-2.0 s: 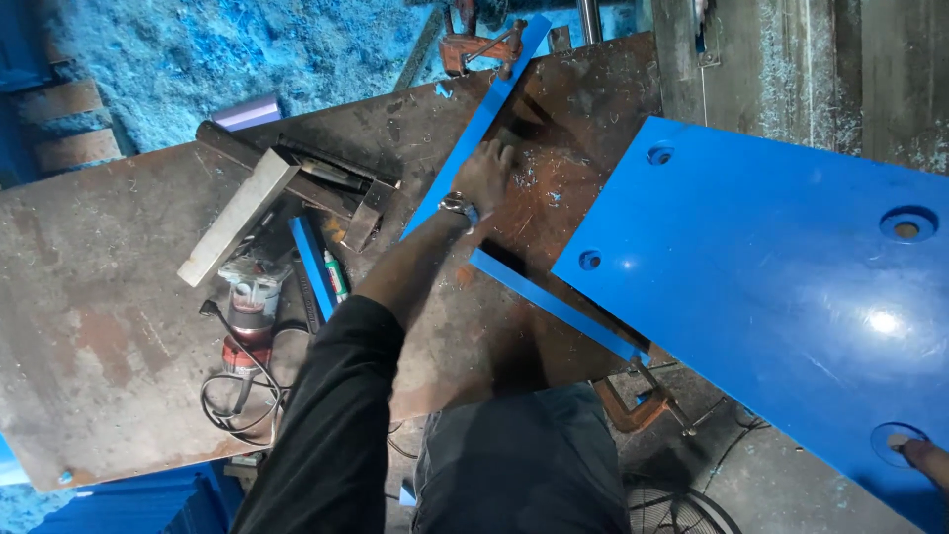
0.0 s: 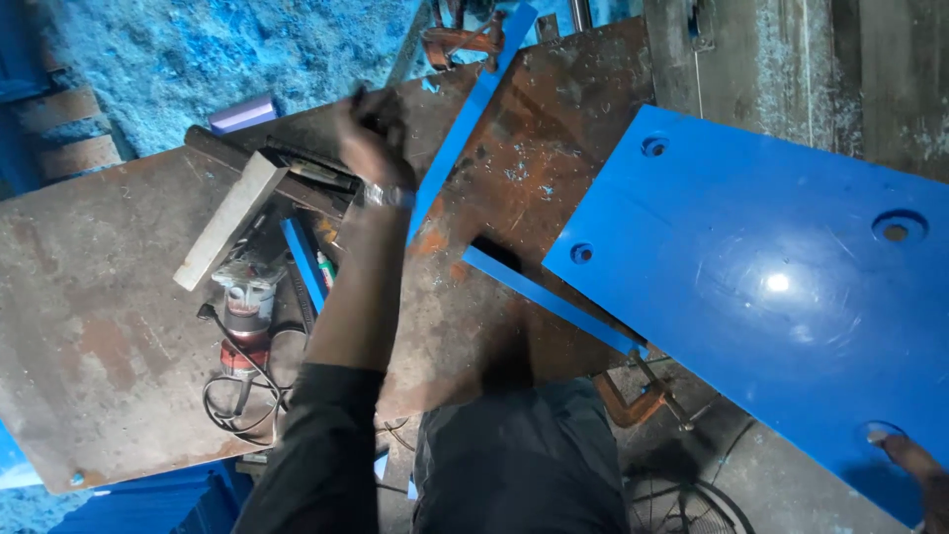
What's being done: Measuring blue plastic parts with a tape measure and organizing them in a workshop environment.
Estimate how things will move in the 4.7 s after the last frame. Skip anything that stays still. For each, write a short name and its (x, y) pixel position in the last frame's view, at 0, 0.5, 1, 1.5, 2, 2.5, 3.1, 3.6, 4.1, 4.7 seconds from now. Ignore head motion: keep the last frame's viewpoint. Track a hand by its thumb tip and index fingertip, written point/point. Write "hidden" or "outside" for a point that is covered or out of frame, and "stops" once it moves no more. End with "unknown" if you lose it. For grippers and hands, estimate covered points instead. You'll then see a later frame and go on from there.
blue plastic plate with four holes: hidden hidden hidden (715, 211) (650, 190) (637, 190) (618, 210) (617, 218) (612, 214) (603, 218)
left hand: (362, 118)/(371, 100) (556, 180)/(544, 169) (547, 219)/(530, 202) (517, 195)/(495, 181) (484, 209)/(487, 184) (483, 218)/(486, 186) (483, 231)/(480, 209) (480, 238)/(477, 208) (478, 232)/(471, 212) (523, 129)/(506, 96)

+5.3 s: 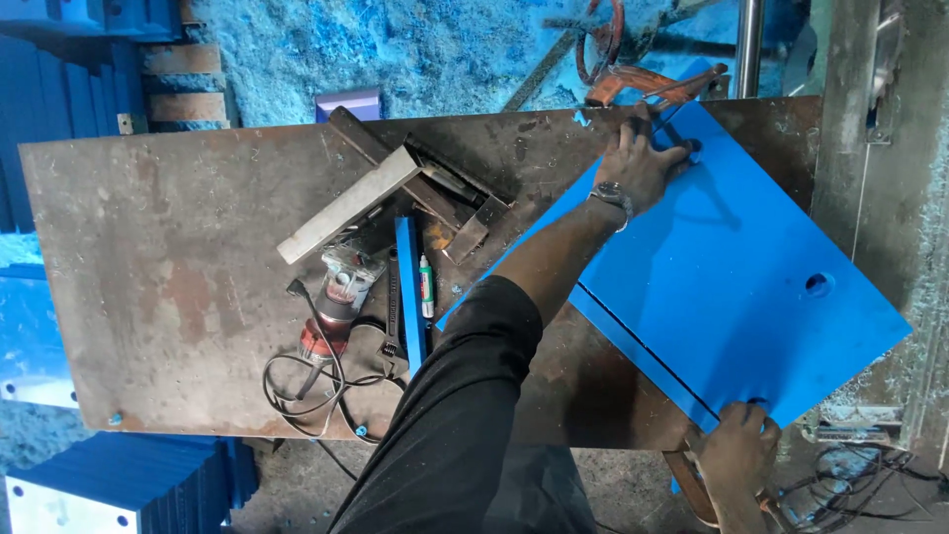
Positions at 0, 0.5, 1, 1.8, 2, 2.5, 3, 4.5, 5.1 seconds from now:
left hand: (685, 163)/(689, 143) (682, 162)/(683, 141) (675, 162)/(681, 140) (674, 136)/(655, 111) (690, 137)/(635, 89) (685, 148)/(642, 104) (677, 144)/(637, 97) (587, 310)/(600, 240) (571, 296)/(590, 236)
right hand: (687, 428)/(734, 410) (685, 419)/(727, 412) (693, 422)/(731, 407) (700, 416)/(737, 399) (694, 417)/(735, 399) (691, 421)/(728, 406) (690, 413)/(724, 400) (734, 402)/(750, 401) (723, 396)/(744, 396)

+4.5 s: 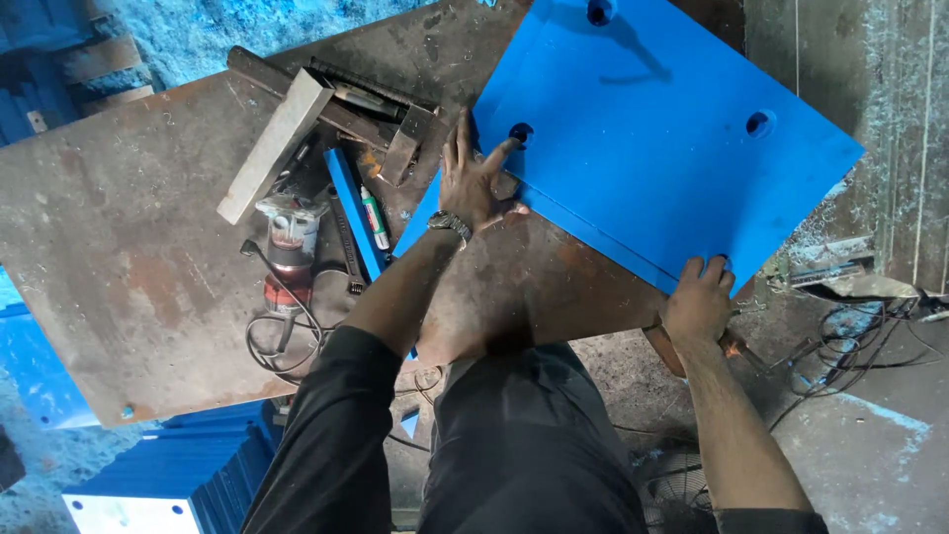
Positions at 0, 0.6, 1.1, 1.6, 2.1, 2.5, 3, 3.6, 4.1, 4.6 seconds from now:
blue plastic plate with four holes: (660, 131) (658, 136) (674, 137) (684, 137) (672, 138) (662, 145) (666, 137) (664, 141) (659, 138) (653, 136)
left hand: (526, 213)/(519, 136) (514, 205)/(513, 136) (577, 49)/(526, 11) (598, 16)/outside (593, 26)/outside (555, 98)/(521, 37) (512, 209)/(520, 146) (512, 207)/(515, 143) (516, 211)/(519, 147) (519, 213)/(521, 150)
right hand: (685, 270)/(697, 265) (680, 270)/(698, 265) (679, 288)/(696, 273) (663, 305)/(691, 282) (658, 296)/(693, 280) (648, 300)/(678, 282) (658, 290)/(693, 273) (654, 290)/(686, 284) (688, 281)/(696, 277) (665, 282)/(688, 271)

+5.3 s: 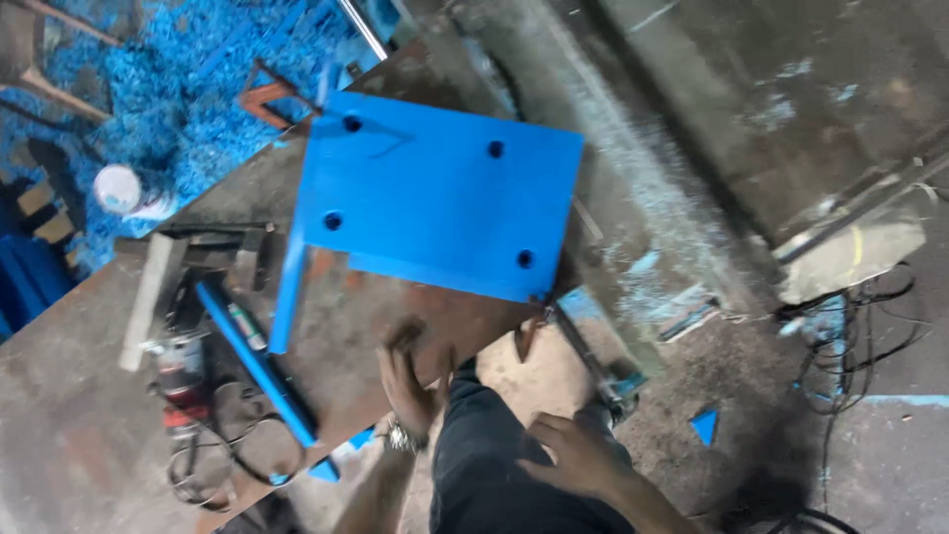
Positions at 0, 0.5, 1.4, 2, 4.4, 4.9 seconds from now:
left hand: (448, 342)/(415, 319) (914, 426)/(903, 402) outside/(943, 54) outside/(941, 28) outside outside
right hand: (527, 457)/(529, 439) (877, 445)/(886, 434) outside (926, 45)/(884, 78) unknown

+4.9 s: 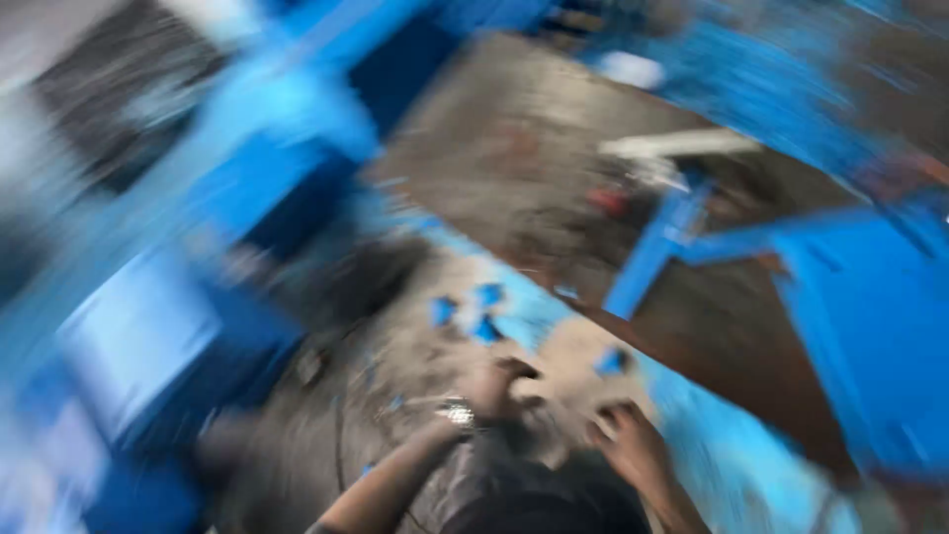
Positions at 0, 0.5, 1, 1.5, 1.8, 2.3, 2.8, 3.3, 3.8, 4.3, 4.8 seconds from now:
blue plastic plate with four holes: (882, 326) (882, 326) (887, 291) (886, 294) (875, 291) (868, 294) (856, 294) (849, 293) (847, 289) (838, 285) (832, 282)
rusty metal sliding saw table: (667, 215) (667, 215) (667, 215) (667, 215) (667, 215) (667, 215) (671, 185) (683, 181) (695, 171) (703, 167) (714, 155)
left hand: (543, 411)/(541, 385) (642, 313)/(650, 297) (726, 257)/(746, 229) (767, 251)/(818, 211) (758, 252)/(800, 217) (761, 250)/(801, 211) (755, 253)/(797, 213) (768, 247)/(812, 207) (773, 242)/(815, 200) (777, 236)/(813, 196) (778, 228)/(812, 187)
right hand: (595, 427)/(605, 417) (704, 398)/(716, 406) (816, 390)/(860, 378) (819, 399)/(879, 384) (830, 388)/(895, 372) (821, 383)/(892, 369) (827, 379)/(894, 368) (823, 377)/(887, 371) (834, 371)/(890, 362) (821, 361)/(886, 359) (821, 351)/(885, 351)

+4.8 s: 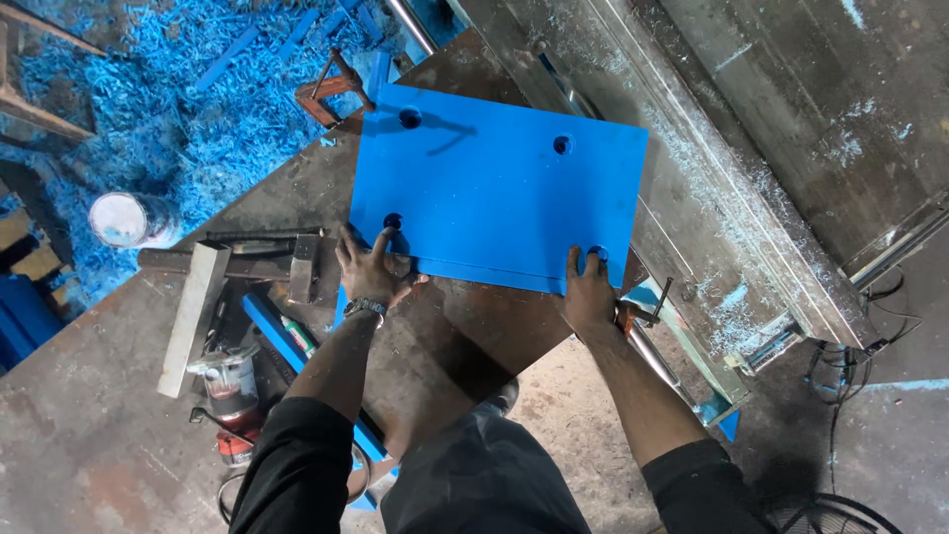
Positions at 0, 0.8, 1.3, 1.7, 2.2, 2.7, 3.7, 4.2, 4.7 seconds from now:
blue plastic plate with four holes: (498, 182) (476, 158) (449, 120) (414, 76) (364, 5) (364, 5) hidden hidden hidden
rusty metal sliding saw table: (297, 334) (261, 291) (221, 232) (173, 161) (114, 107) (114, 107) hidden hidden hidden
left hand: (417, 279)/(388, 229) (389, 245)/(358, 193) (352, 199)/(323, 143) (309, 138)/(282, 82) (335, 184)/(300, 137) outside/(804, 518) outside outside outside
right hand: (553, 294)/(577, 247) (529, 260)/(550, 213) (499, 215)/(520, 166) (469, 157)/(481, 111) (441, 332)/(448, 299) (675, 505)/(681, 504) outside outside/(948, 116) (943, 100)/(924, 105)

